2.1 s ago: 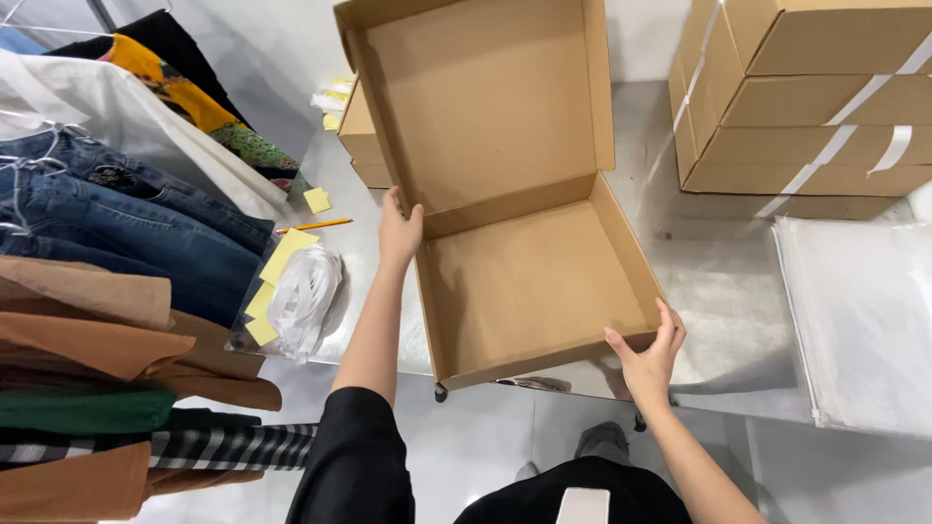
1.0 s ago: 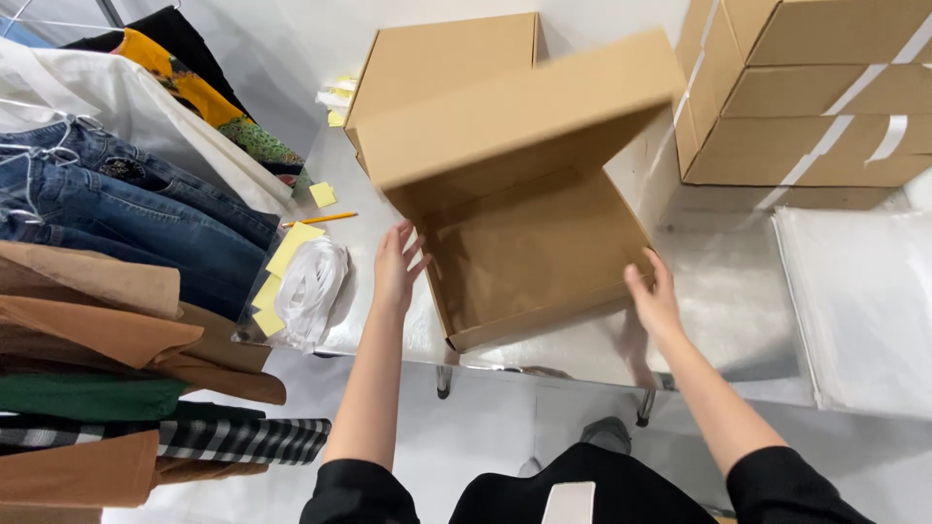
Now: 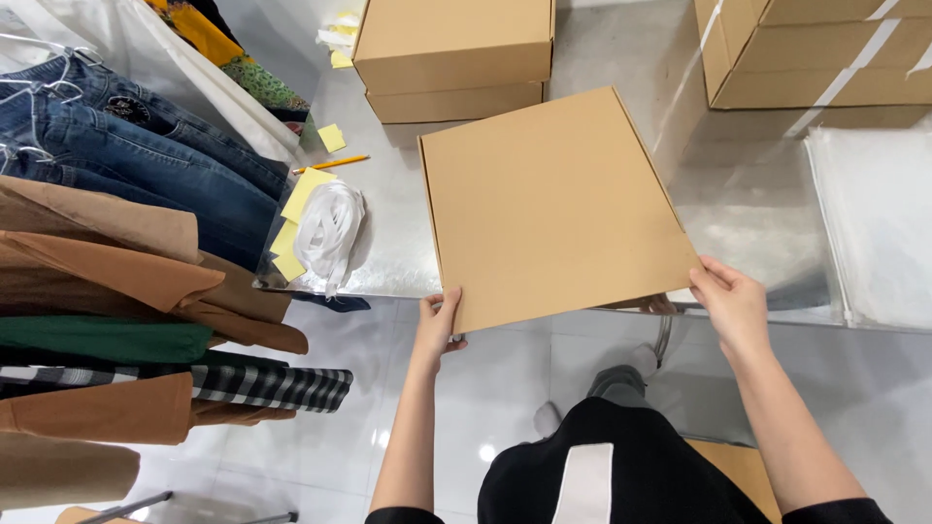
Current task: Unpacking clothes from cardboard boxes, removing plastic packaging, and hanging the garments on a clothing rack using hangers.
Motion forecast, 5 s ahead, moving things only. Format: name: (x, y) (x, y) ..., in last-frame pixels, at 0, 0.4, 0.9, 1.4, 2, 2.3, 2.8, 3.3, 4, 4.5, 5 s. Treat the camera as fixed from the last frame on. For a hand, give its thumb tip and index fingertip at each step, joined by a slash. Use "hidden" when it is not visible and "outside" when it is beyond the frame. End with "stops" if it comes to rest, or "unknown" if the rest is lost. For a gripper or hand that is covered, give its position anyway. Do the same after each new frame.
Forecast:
plain brown cardboard box: (550, 207) (548, 213) (541, 217) (582, 159) (587, 125) (582, 134) (583, 143) (566, 72) outside outside outside
left hand: (456, 289)/(448, 300) (453, 286)/(432, 279) (435, 271)/(432, 277) (361, 197)/(386, 179) (387, 162)/(393, 140) (364, 127)/(368, 97) (402, 141)/(386, 121) (355, 115)/(360, 105) (388, 49)/(341, 50) (390, 20)/(393, 52) (398, 9)/(400, 48)
right hand: (692, 272)/(697, 258) (696, 251)/(699, 259) (657, 197)/(655, 213) (844, 93)/(753, 87) (884, 40)/(775, 46) (856, 10)/outside (777, 82)/(793, 43) (792, 57)/(811, 34) (560, 44)/outside (553, 3)/(556, 40) outside/(551, 37)

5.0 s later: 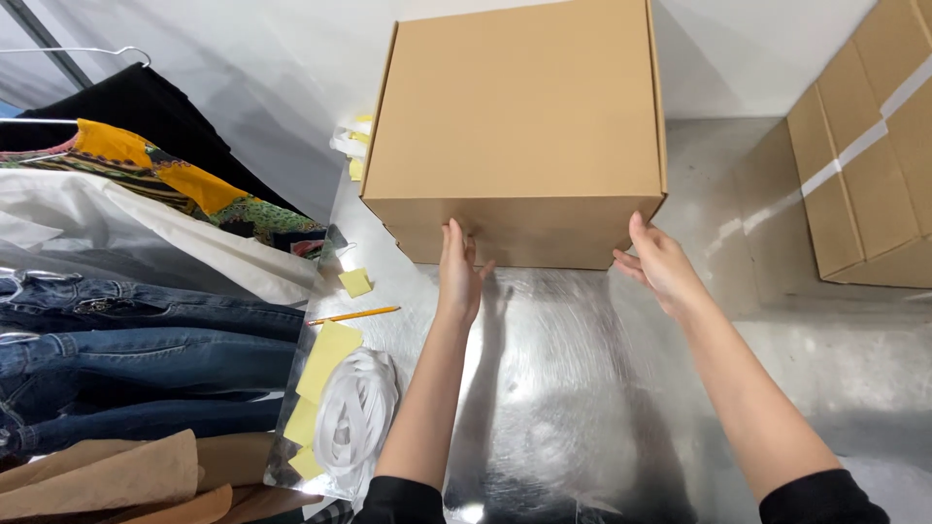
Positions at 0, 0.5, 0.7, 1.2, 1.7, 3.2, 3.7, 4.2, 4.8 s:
plain brown cardboard box: (514, 116) (513, 112) (507, 116) (495, 116) stops
brown cardboard gift box: hidden hidden hidden hidden hidden outside outside (737, 400) (697, 393)
yellow paper note: hidden hidden hidden hidden hidden outside outside (825, 354) (767, 343)
long white ribbon: hidden hidden hidden hidden hidden outside outside (751, 392) (725, 408)
left hand: (450, 214)/(444, 226) (459, 212)/(442, 221) (461, 227)/(443, 226) (482, 273)/(450, 258) (676, 354)/(675, 332) outside (773, 458)/(728, 392) (673, 474)/(613, 448) (832, 408)/(804, 368)
right hand: (632, 210)/(640, 227) (604, 219)/(620, 224) (621, 213)/(644, 206) (638, 308)/(647, 289) (815, 436)/(833, 415) outside outside (930, 402)/(866, 378) (918, 404)/(893, 373)

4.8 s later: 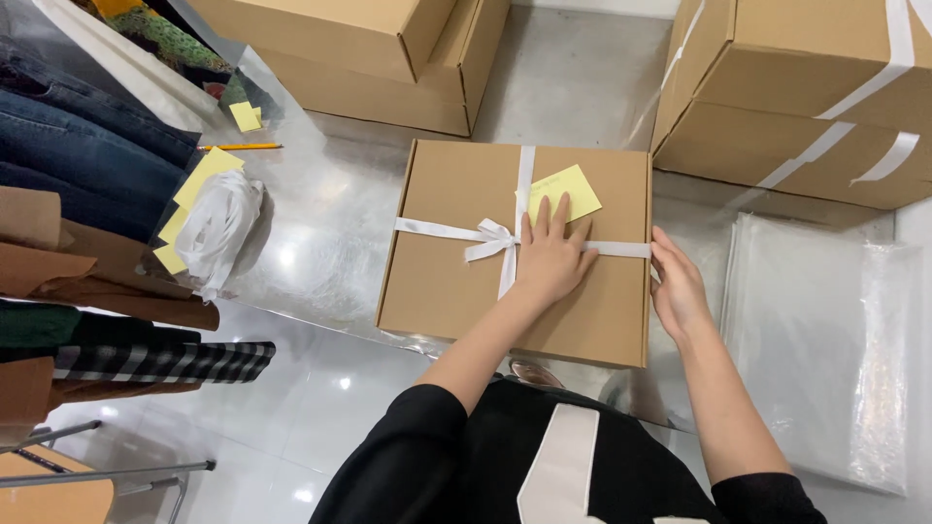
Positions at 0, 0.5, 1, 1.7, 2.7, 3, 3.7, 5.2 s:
yellow paper note: (562, 195) (558, 181) (449, 169) (192, 217) (169, 179) (201, 162) stops
left hand: (596, 252)/(589, 221) (596, 229)/(573, 189) (406, 197)/(416, 179) (195, 221)/(178, 199) (186, 206)/(184, 204) (186, 203)/(195, 208) (353, 193)/(357, 179) (413, 44)/(383, 62)
right hand: (653, 247)/(655, 231) (628, 227)/(634, 204) (494, 191)/(499, 164) (296, 218)/(288, 186) (346, 197)/(335, 192) (344, 196)/(333, 189) (538, 223)/(544, 214) (553, 231)/(554, 234)

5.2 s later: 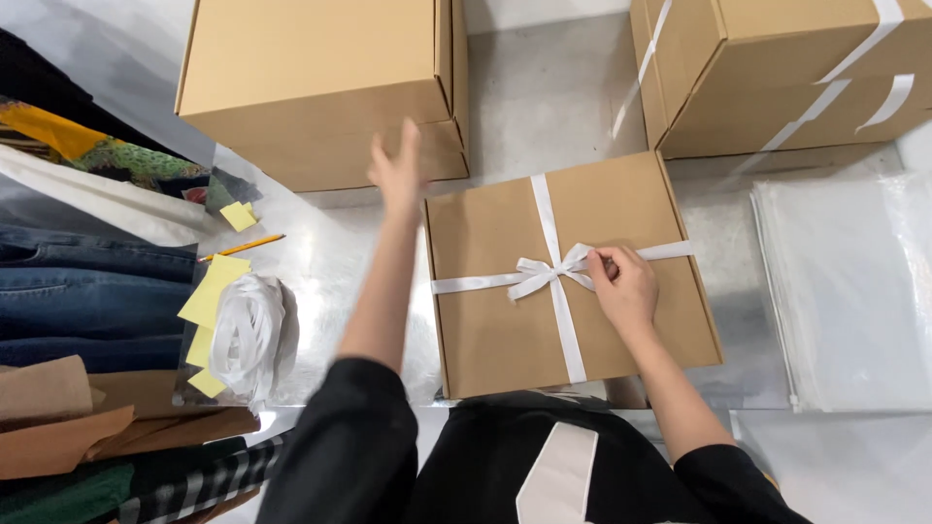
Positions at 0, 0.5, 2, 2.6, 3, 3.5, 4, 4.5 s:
brown cardboard gift box: (568, 274) (568, 274) (568, 274) (568, 274) (568, 274) (568, 274) (568, 274) (544, 285)
long white ribbon: (558, 271) (558, 270) (614, 266) (614, 254) (604, 253) (618, 250) (553, 263) (553, 263)
left hand: (413, 120)/(378, 139) (532, 292)/(525, 282) (526, 285)/(533, 300) (527, 282)/(536, 271) (580, 274)/(577, 243) (594, 267)/(603, 231) (525, 81)/(514, 32) (493, 202)/(481, 184)
right hand: (592, 256)/(593, 258) (578, 281)/(583, 275) (713, 355)/(740, 356) (727, 254)/(773, 235) (622, 267)/(649, 255) (640, 267)/(679, 258) (630, 268)/(650, 261) (641, 282)/(697, 263)

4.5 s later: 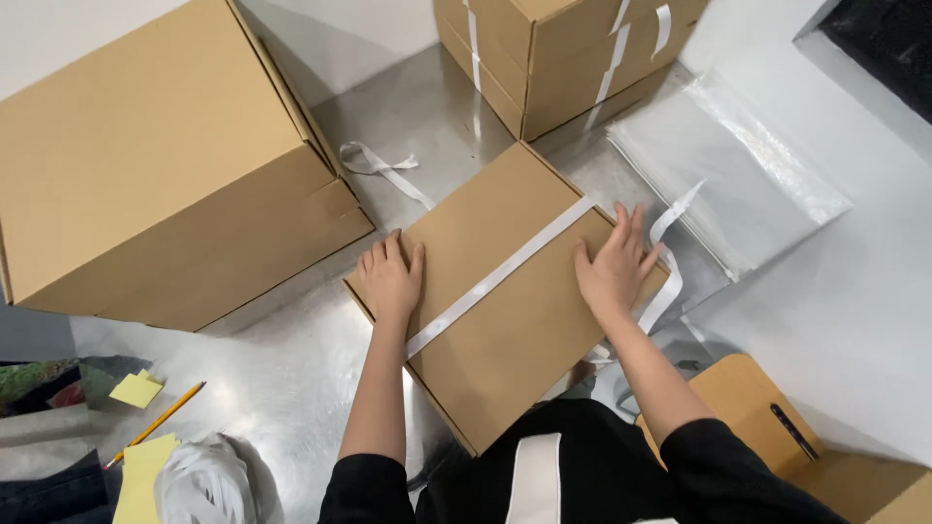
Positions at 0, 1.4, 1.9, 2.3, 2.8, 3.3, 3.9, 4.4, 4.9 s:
brown cardboard gift box: (502, 294) (506, 300) (510, 319) (572, 336) (683, 311) (708, 225) (687, 249) (593, 267) (552, 262)
long white ribbon: (502, 274) (501, 281) (504, 258) (499, 261) (404, 228) (462, 267) (458, 303) (427, 391) outside
left hand: (418, 244)/(398, 234) (409, 262)/(392, 256) (486, 279)/(463, 267) (509, 261)/(497, 255) (337, 214)/(324, 203) (438, 243)/(437, 229) (480, 328)/(468, 298) (447, 410)/(442, 389) outside
right hand: (582, 247)/(616, 208) (643, 288)/(621, 312) (592, 301)/(637, 289) (676, 291)/(717, 269) (830, 297)/(803, 287) (819, 251)/(823, 253) (783, 276)/(800, 268) (676, 291)/(710, 271) (659, 300)/(635, 307)

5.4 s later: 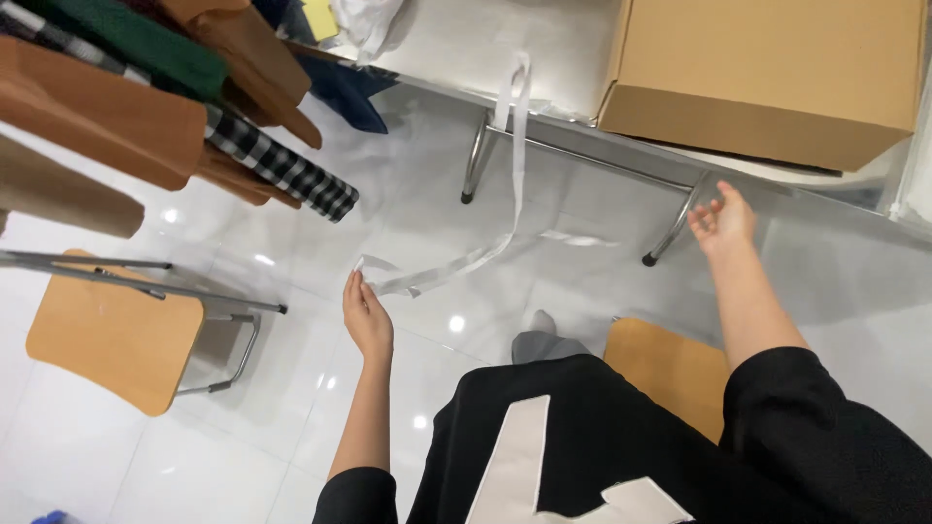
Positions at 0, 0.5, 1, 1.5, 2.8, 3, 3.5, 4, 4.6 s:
long white ribbon: (466, 259) (371, 391) outside outside outside outside outside outside outside
left hand: (361, 284)/(358, 271) (311, 407)/(322, 386) outside/(219, 488) outside outside outside outside outside outside
right hand: (721, 180)/(721, 189) (432, 287)/(420, 290) outside outside outside outside outside outside outside/(133, 507)

